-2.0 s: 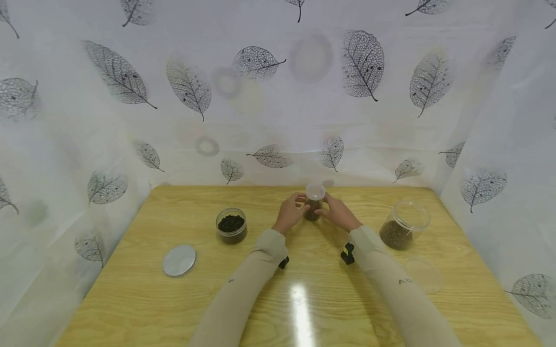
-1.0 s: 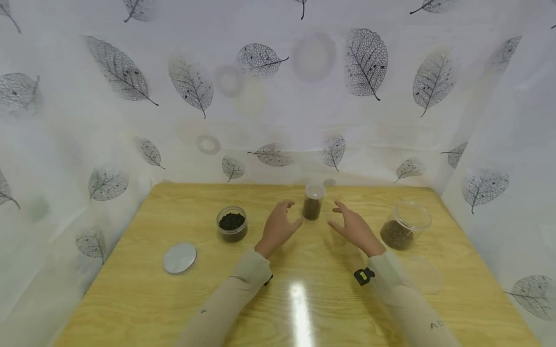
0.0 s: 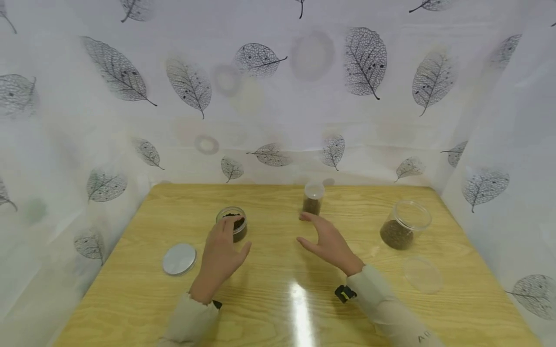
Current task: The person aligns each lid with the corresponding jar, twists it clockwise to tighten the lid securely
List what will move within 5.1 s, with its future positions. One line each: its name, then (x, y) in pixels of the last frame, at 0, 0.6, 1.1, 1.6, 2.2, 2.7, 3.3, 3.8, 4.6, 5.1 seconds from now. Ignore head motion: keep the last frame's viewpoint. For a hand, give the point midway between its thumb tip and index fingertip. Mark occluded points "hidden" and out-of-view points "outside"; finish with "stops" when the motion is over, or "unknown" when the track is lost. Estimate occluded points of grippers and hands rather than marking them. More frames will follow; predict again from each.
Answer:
left hand: (245, 232) (206, 229) (191, 233) (189, 241) (190, 255) stops
right hand: (299, 226) (269, 213) unknown

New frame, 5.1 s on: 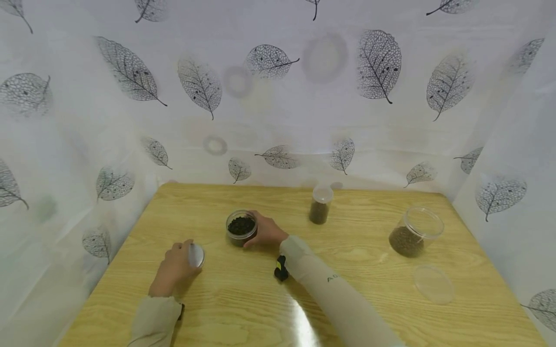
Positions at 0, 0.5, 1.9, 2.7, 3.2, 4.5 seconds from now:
short clear jar of dark tea leaves: (242, 228) (242, 229) (271, 237) (291, 245) (304, 250) (319, 256)
round silver metal lid: (194, 255) (193, 256) (227, 249) (247, 249) (263, 252) (293, 250)
left hand: (194, 257) (193, 258) (228, 245) (250, 247) (266, 250) (296, 250)
right hand: (243, 229) (242, 230) (272, 239) (293, 246) (306, 250) (319, 259)

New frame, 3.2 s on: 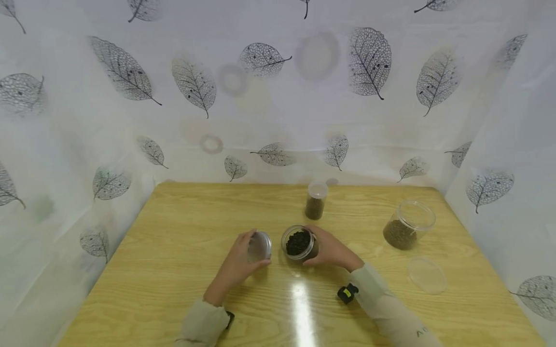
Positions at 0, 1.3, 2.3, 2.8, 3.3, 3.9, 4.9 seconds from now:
short clear jar of dark tea leaves: (300, 245) (314, 250) (318, 251) stops
round silver metal lid: (259, 248) (288, 245) (303, 248) stops
left hand: (262, 246) (292, 245) (306, 246) (308, 246) stops
right hand: (302, 245) (314, 253) stops

